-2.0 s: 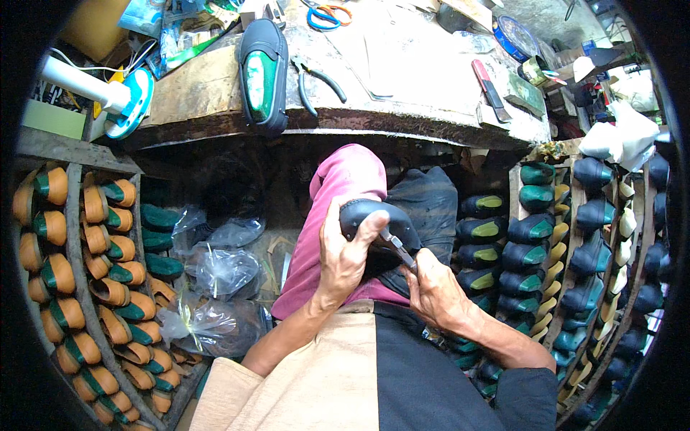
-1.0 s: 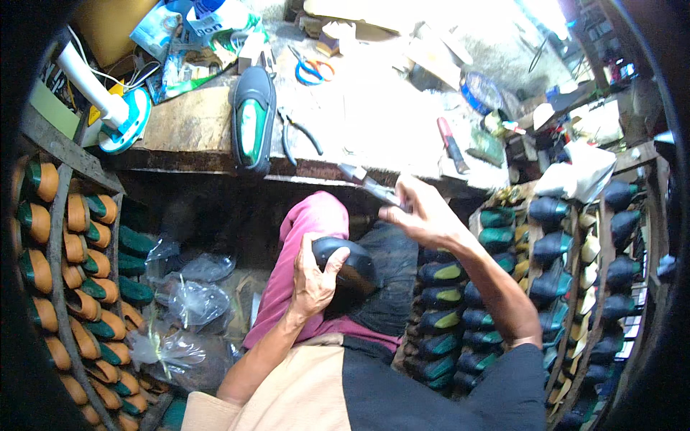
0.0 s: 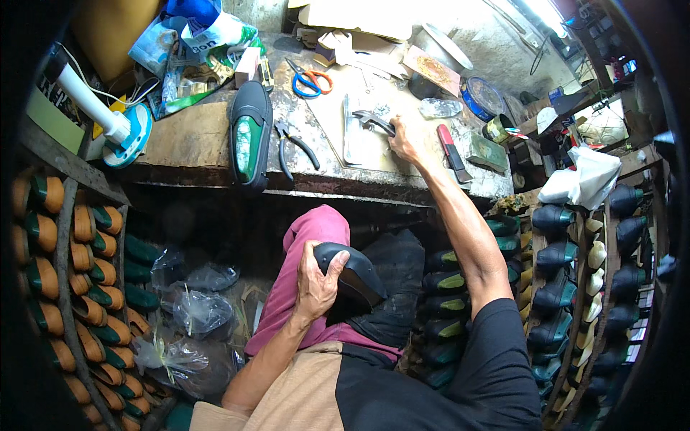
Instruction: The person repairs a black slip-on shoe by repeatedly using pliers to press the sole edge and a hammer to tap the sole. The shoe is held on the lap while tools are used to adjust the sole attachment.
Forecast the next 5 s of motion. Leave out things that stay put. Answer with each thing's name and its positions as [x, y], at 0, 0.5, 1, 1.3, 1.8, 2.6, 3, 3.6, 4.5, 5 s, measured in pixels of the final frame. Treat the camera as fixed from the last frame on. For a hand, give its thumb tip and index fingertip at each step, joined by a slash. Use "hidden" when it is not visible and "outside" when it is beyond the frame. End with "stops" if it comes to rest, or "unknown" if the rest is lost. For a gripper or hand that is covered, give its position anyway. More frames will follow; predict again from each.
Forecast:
black slip-on shoe on a green last: [354, 272] [352, 273] [352, 270] [351, 269] [342, 257] [341, 257] [350, 268] [338, 260] [354, 288] [346, 277]
steel lasting pliers: [384, 126] [396, 124] [391, 120] [392, 120] [361, 227] [352, 229] [375, 262] [362, 260] [437, 266] [423, 167]
left hand: [345, 253]/[326, 249] [343, 253]/[324, 248] [346, 251]/[326, 247] [344, 250]/[326, 246] [353, 253]/[331, 244] [346, 251]/[327, 244] [349, 254]/[330, 246] [344, 255]/[327, 244] [418, 320]/[421, 291] [368, 263]/[352, 239]
right hand: [390, 134]/[394, 126] [398, 136]/[401, 128] [392, 133]/[397, 132] [391, 135]/[399, 133] [350, 243]/[351, 243] [347, 254]/[352, 248] [368, 295]/[385, 250] [354, 292]/[364, 252] [428, 280]/[442, 246] [415, 178]/[428, 160]

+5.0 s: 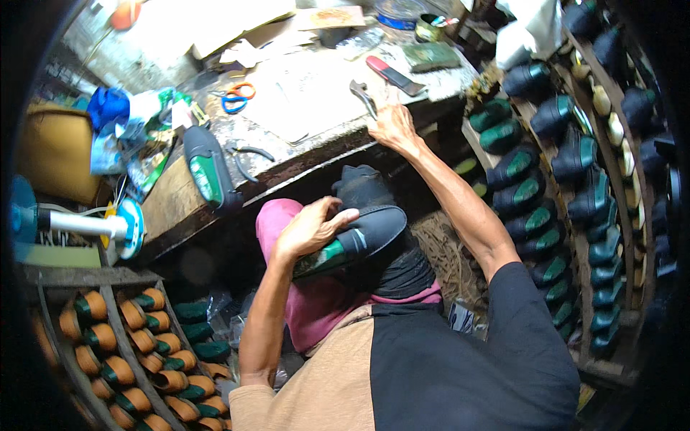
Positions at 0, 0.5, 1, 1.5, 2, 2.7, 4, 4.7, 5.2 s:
black slip-on shoe on a green last: [350, 239] [353, 247] [353, 245] [345, 250] [354, 252] [361, 252] [352, 257] [351, 253] [357, 251]
wooden-handled cobbler's hammer: hidden hidden hidden [403, 187] [404, 229] [399, 225] [419, 181] [382, 243] [395, 238]
left hand: [359, 216]/[341, 203] [357, 236]/[342, 211] [357, 235]/[338, 214] [345, 237]/[332, 220] [358, 238]/[343, 223] [365, 243]/[350, 226] [335, 209]/[338, 208] [319, 199]/[336, 200] [370, 231]/[359, 199]
right hand: [370, 117]/[373, 95] [414, 192]/[422, 189] [369, 172]/[380, 174] [404, 208]/[413, 215] [406, 246]/[400, 255] [400, 243]/[396, 247] [424, 184]/[418, 213] [381, 257]/[395, 268] [390, 250]/[387, 239]

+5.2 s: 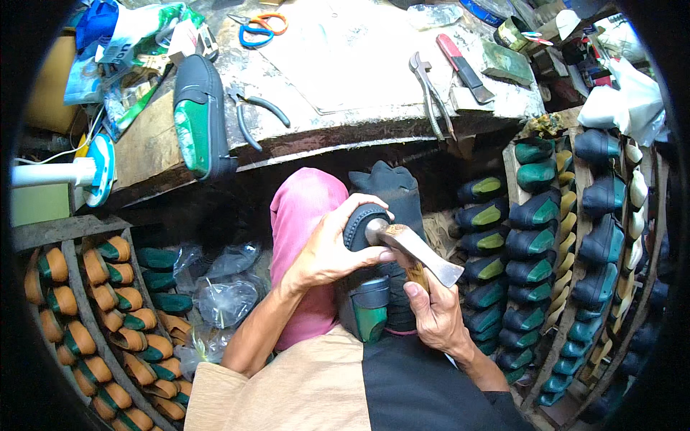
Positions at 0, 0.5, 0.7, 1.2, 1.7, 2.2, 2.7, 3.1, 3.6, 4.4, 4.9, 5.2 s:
black slip-on shoe on a green last: [368, 274] [369, 267] [366, 272] [373, 274] [369, 272] [354, 271] [363, 277] [354, 266] [338, 265] [346, 270] stops
wooden-handled cobbler's hammer: [414, 269] [417, 265] [417, 262] [424, 251] [428, 233] [419, 237] [440, 192] [422, 224] [513, 250] [426, 259] [416, 240] [413, 251]
left hand: [391, 256]/[386, 209] [386, 241]/[383, 210] [386, 237]/[381, 209] [390, 236]/[386, 210] [391, 235]/[384, 207] [379, 245]/[372, 204] [383, 244]/[382, 205] [324, 189]/[360, 195] [369, 254]/[338, 196] [378, 260]/[355, 200] [376, 271]/[350, 199] [374, 272]/[347, 198]
right hand: [406, 283]/[403, 266] [405, 282]/[411, 277] [411, 277]/[420, 268] [425, 271]/[437, 268] [438, 249]/[456, 225] [411, 256]/[428, 243] [432, 212]/[445, 222] [424, 234]/[415, 260] [499, 276]/[467, 256] [407, 263]/[411, 251] [406, 254]/[412, 255] [406, 269]/[413, 261]

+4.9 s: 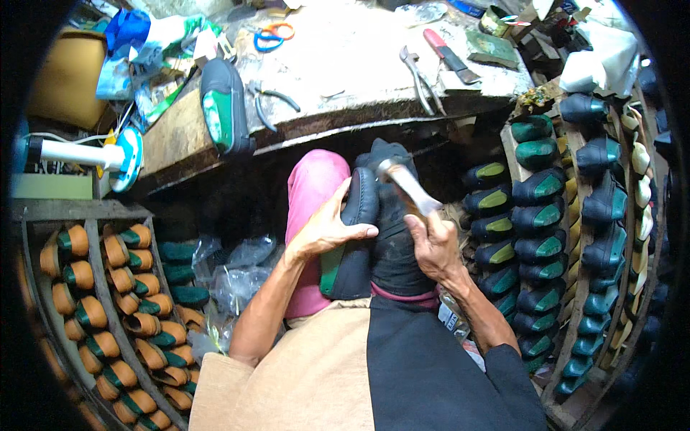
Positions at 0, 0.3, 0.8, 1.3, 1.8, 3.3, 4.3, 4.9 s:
black slip-on shoe on a green last: [354, 239] [354, 239] [355, 240] [353, 239] [357, 238] [360, 214] [330, 216] [338, 235]
wooden-handled cobbler's hammer: [416, 207] [414, 218] [423, 239] [410, 235] [420, 218] [449, 226] hidden hidden
left hand: [380, 237]/[356, 178] [379, 238]/[354, 177] [378, 238]/[354, 179] [377, 238]/[357, 178] [380, 240]/[358, 179] [397, 213]/[365, 195] [322, 195]/[288, 154] [312, 205]/[302, 182]
right hand: [408, 219]/[414, 222] [409, 235]/[416, 228] [406, 249]/[411, 241] [406, 253]/[410, 246] [415, 229]/[416, 221] [441, 242]/[440, 231] [412, 157]/[415, 162] [436, 205]/[434, 199]

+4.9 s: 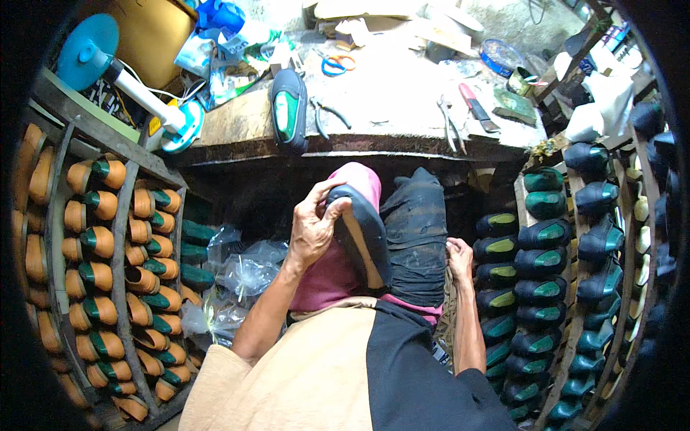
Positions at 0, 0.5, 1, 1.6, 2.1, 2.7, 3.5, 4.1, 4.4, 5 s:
black slip-on shoe on a green last: [362, 232] [369, 214] [371, 210] [368, 212] [359, 215] [366, 215] [370, 215] [371, 216] [370, 219] [371, 222]
steel lasting pliers: [450, 122] [453, 124] [451, 134] [379, 255] [371, 245] [374, 243] [373, 256] [374, 261] [371, 261] [401, 246]
left hand: [348, 200]/[342, 181] [335, 206]/[328, 187] [345, 200]/[339, 183] [347, 209]/[334, 185] [340, 215]/[327, 196] [348, 220]/[334, 198] [353, 219]/[333, 197] [355, 236]/[339, 195] [362, 221]/[337, 209] [367, 234]/[341, 212]
right hand: [448, 241]/[447, 237] [452, 141]/[465, 131] [446, 142]/[446, 149] [373, 277]/[373, 285] [372, 263]/[368, 263] [375, 269]/[390, 273] [371, 279]/[376, 273] [377, 278]/[380, 269] [375, 278]/[382, 272] [399, 273]/[409, 294]

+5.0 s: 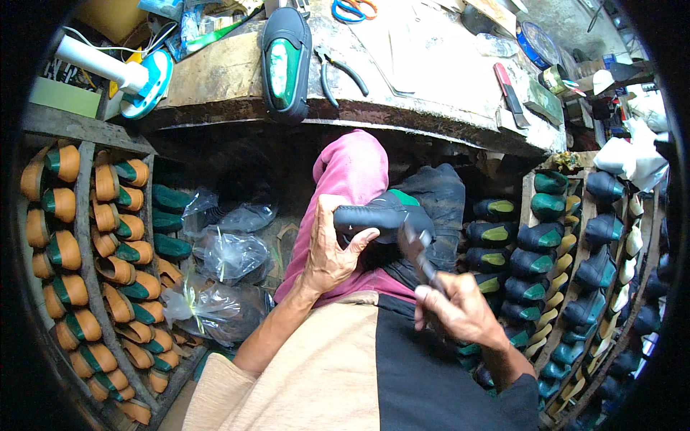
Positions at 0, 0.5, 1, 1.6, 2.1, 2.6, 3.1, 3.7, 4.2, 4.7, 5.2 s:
black slip-on shoe on a green last: [383, 219] [376, 219] [396, 215] [395, 211] [388, 203] [383, 203] [384, 203] [392, 207] [388, 207] [375, 234] [373, 235]
steel lasting pliers: [425, 267] [403, 215] [462, 73] [424, 48] [424, 181] [415, 185] [423, 180] [422, 204] [401, 207] [417, 283] [423, 270]
left hand: [376, 232]/[347, 203] [377, 227]/[351, 202] [384, 206]/[352, 189] [384, 202]/[352, 185] [390, 205]/[357, 187] [388, 206]/[354, 189] [386, 203]/[354, 187] [386, 201]/[353, 183] [378, 205]/[352, 185] [366, 261]/[354, 230] [366, 260]/[347, 221]
right hand: [414, 289]/[421, 309] [402, 233]/[419, 249] [455, 88]/[459, 88] [430, 62]/[437, 54] [404, 193]/[403, 196] [395, 198]/[395, 197] [399, 210]/[402, 198] [415, 243]/[427, 200] [407, 239]/[413, 194] [414, 310]/[427, 264] [419, 296]/[435, 248]

